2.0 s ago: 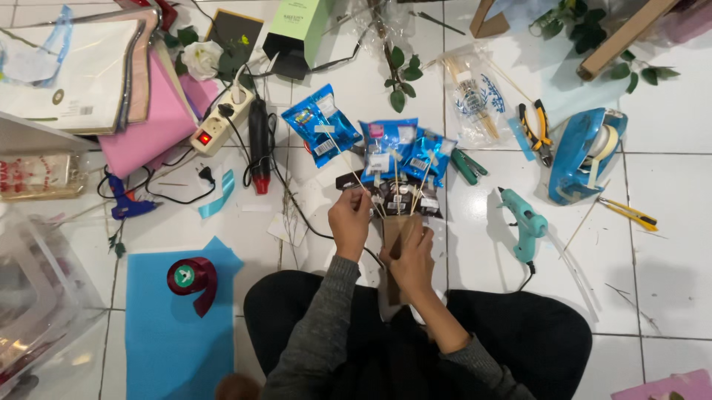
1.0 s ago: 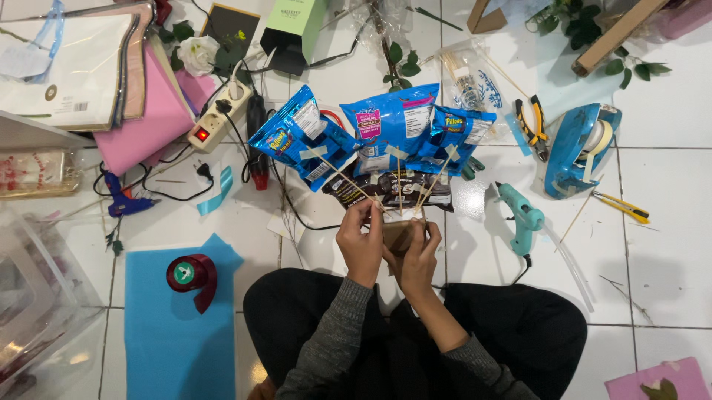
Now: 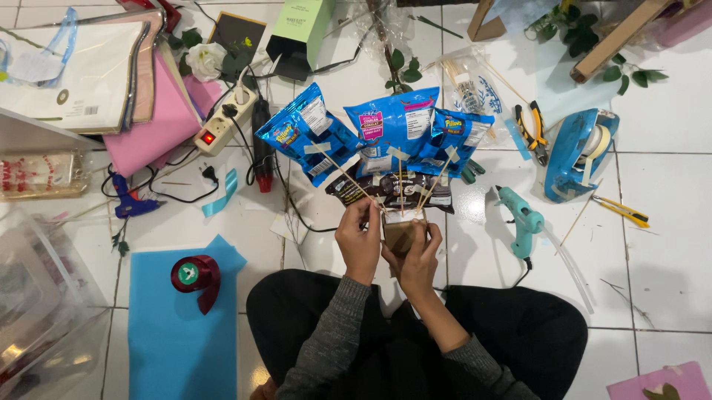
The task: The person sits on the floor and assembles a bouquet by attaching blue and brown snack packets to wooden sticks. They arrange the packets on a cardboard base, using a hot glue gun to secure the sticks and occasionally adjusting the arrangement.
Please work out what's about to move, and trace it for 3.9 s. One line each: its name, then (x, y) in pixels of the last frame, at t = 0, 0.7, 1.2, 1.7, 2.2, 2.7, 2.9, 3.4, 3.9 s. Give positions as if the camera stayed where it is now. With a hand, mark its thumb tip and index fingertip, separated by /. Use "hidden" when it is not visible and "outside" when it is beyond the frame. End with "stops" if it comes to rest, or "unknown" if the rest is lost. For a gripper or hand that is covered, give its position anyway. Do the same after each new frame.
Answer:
snack bouquet on cardboard base: (402, 182) (400, 182) (400, 180) (399, 179) (400, 177) (400, 177) (403, 177) (406, 179) (413, 197)
blue Pillows snack packet on a stick: (307, 134) (323, 132) (332, 136) (328, 135) (345, 139) (345, 143) (349, 140) (357, 142) (378, 156)
left hand: (372, 202)/(372, 200) (378, 206)/(378, 205) (384, 209)/(383, 209) (368, 189)/(370, 189) (379, 196)/(379, 198) (380, 198)/(378, 200) (384, 197)/(382, 199) (391, 199)/(388, 200) (408, 230)/(401, 216)
right hand: (385, 243)/(417, 221) (384, 245)/(416, 222) (391, 249)/(416, 220) (384, 243)/(417, 217) (384, 246)/(416, 215) (388, 248)/(411, 211) (390, 247)/(414, 211) (391, 247)/(417, 210) (414, 252)/(429, 222)

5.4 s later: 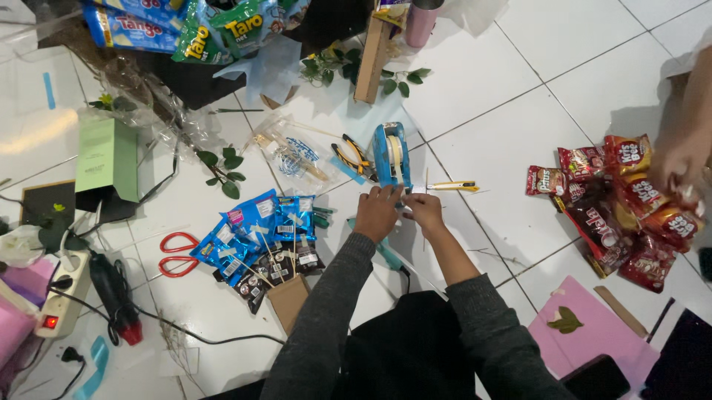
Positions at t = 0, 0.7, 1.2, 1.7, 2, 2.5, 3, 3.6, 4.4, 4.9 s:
snack bouquet on cardboard base: (270, 261) (270, 261) (279, 269) (278, 265) (276, 267) (279, 265) (281, 266) (276, 269) (253, 269) (274, 271)
blue Pillows snack packet on a stick: (222, 251) (222, 251) (225, 250) (219, 251) (215, 255) (214, 253) (217, 254) (212, 259) (263, 234) (291, 219)
strip of adhesive tape: (400, 194) (393, 202) (284, 251) (252, 262) (248, 264) (254, 262) (254, 264) hidden hidden hidden
left hand: (391, 209)/(400, 188) (360, 219)/(359, 191) (237, 270)/(197, 273) (218, 254)/(189, 262) (212, 257)/(195, 262) (210, 254)/(195, 258) (215, 256)/(200, 260) (207, 260)/(181, 267) (252, 327)/(251, 314) (295, 332)/(268, 316)
right hand: (402, 197)/(404, 198) (399, 205)/(398, 205) (287, 257)/(289, 252) (251, 260)/(255, 259) (250, 260)/(251, 259) (254, 260)/(254, 257) (253, 268)/(263, 265) (257, 262)/(270, 272) (255, 347)/(267, 291) (291, 310)/(296, 293)

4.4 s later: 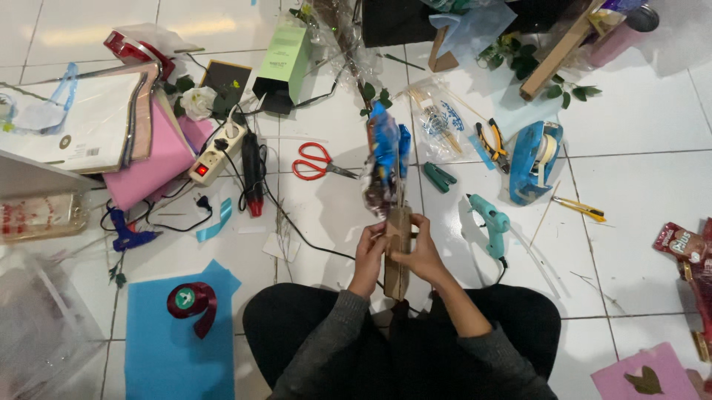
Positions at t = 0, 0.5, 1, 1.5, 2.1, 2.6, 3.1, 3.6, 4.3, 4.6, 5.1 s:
snack bouquet on cardboard base: (389, 194) (385, 209) (383, 202) (382, 202) (382, 204) (383, 203) (384, 204) (381, 204) (385, 203) (379, 206) (370, 207)
blue Pillows snack packet on a stick: (397, 169) (423, 170) (414, 164) (415, 165) (413, 168) (415, 169) (415, 168) (414, 168) (412, 162) (413, 171) (413, 175)
left hand: (389, 236)/(386, 227) (401, 263)/(387, 238) (398, 242)/(377, 207) (395, 251)/(378, 210) (384, 249)/(376, 231) (389, 257)/(378, 226) (387, 261)/(380, 226) (395, 257)/(381, 225) (415, 184)/(406, 161) (404, 189)/(396, 170) (395, 198)/(389, 178)
right hand: (389, 252)/(410, 213) (397, 245)/(402, 235) (402, 236)/(400, 198) (390, 257)/(385, 208) (391, 245)/(388, 227) (387, 242)/(386, 228) (383, 268)/(387, 229) (392, 245)/(387, 233) (410, 167)/(413, 143) (408, 169)/(405, 157) (401, 180)/(401, 171)

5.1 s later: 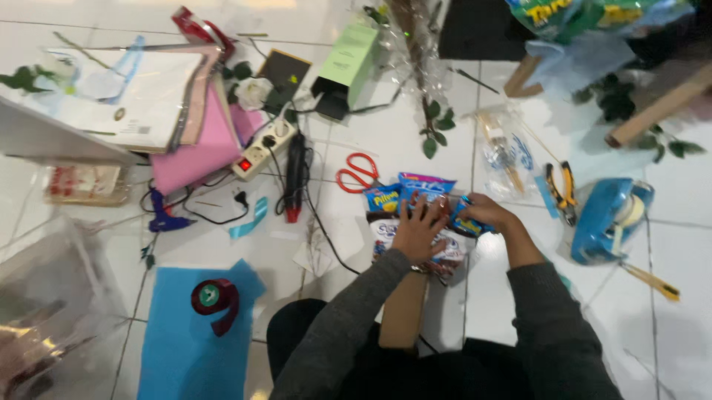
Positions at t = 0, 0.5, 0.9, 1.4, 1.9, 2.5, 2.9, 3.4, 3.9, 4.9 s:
blue Pillows snack packet on a stick: (471, 219) (476, 224) (473, 226) (473, 225) (475, 226) (472, 224) (459, 219) (452, 213) (462, 217) (463, 220)
left hand: (447, 242)/(444, 218) (453, 242)/(446, 213) (458, 247)/(449, 221) (460, 252)/(447, 220) (466, 255)/(447, 224) (456, 231)/(450, 211) (448, 237)/(436, 212) (435, 229)/(429, 201) (390, 201)/(349, 191) (379, 213)/(376, 214)
right hand: (456, 222)/(456, 209) (460, 224)/(457, 213) (466, 229)/(463, 225) (463, 229)/(455, 214) (463, 226)/(456, 217) (464, 222)/(458, 213) (450, 214)/(452, 202) (441, 213)/(456, 198) (405, 208)/(400, 189) (398, 217)/(390, 190)

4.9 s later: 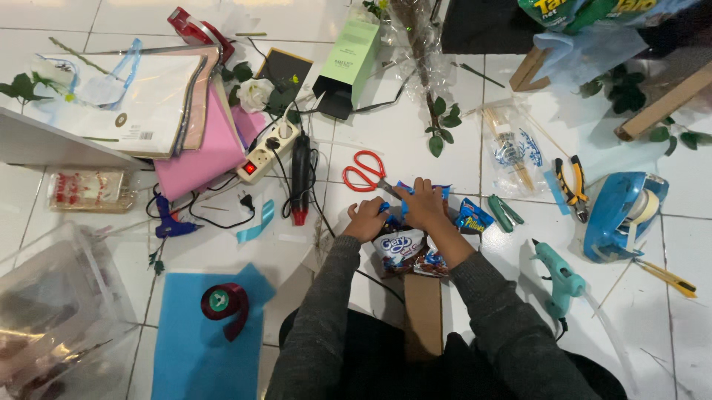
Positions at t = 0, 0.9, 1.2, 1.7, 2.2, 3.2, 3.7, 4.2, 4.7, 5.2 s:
snack bouquet on cardboard base: (421, 251) (423, 251) (429, 254) (434, 256) (434, 256) (432, 258) (433, 263) (434, 270) (475, 269) (462, 261)
blue Pillows snack packet on a stick: (473, 217) (478, 219) (474, 223) (475, 223) (471, 223) (464, 224) (477, 229) (480, 227) (453, 204) (423, 220)
left hand: (387, 211)/(385, 212) (391, 201)/(387, 199) (407, 200)/(388, 184) (397, 223)/(386, 204) (443, 240)/(423, 213) (457, 247)/(457, 237) (455, 258)/(448, 232) (471, 325)/(430, 286) (460, 292)/(440, 274) (442, 236)/(403, 223)
right hand: (407, 215)/(398, 188) (421, 207)/(414, 191) (470, 215)/(465, 194) (460, 220)/(461, 207) (473, 234)/(468, 218) (457, 219)/(462, 213) (474, 289)/(480, 291) (453, 307)/(449, 298) (439, 315)/(449, 298) (453, 280)/(453, 270)

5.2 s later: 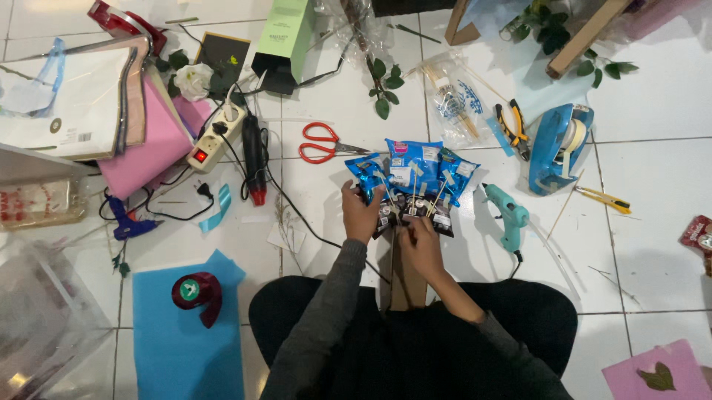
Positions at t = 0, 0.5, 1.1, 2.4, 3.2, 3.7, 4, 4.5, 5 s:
blue Pillows snack packet on a stick: (369, 177) (368, 169) (368, 174) (358, 188) stops
strip of adhesive tape: hidden hidden hidden hidden hidden (564, 165) (572, 166) (577, 175) (567, 183)
left hand: (385, 187)/(350, 183) (378, 172)/(349, 158) (371, 174)/(348, 161) (374, 172)/(339, 155) (410, 159)/(373, 138) (555, 198)/(561, 175) (552, 194)/(560, 176) (554, 189)/(565, 176) (552, 193)/(567, 179)
right hand: (405, 229)/(404, 220) (393, 216)/(398, 218) (395, 183)/(390, 174) (446, 169)/(447, 154) (477, 157)/(480, 141) (566, 167)/(568, 172) (574, 170)/(573, 177) (576, 187)/(574, 191) (568, 188)/(568, 188)

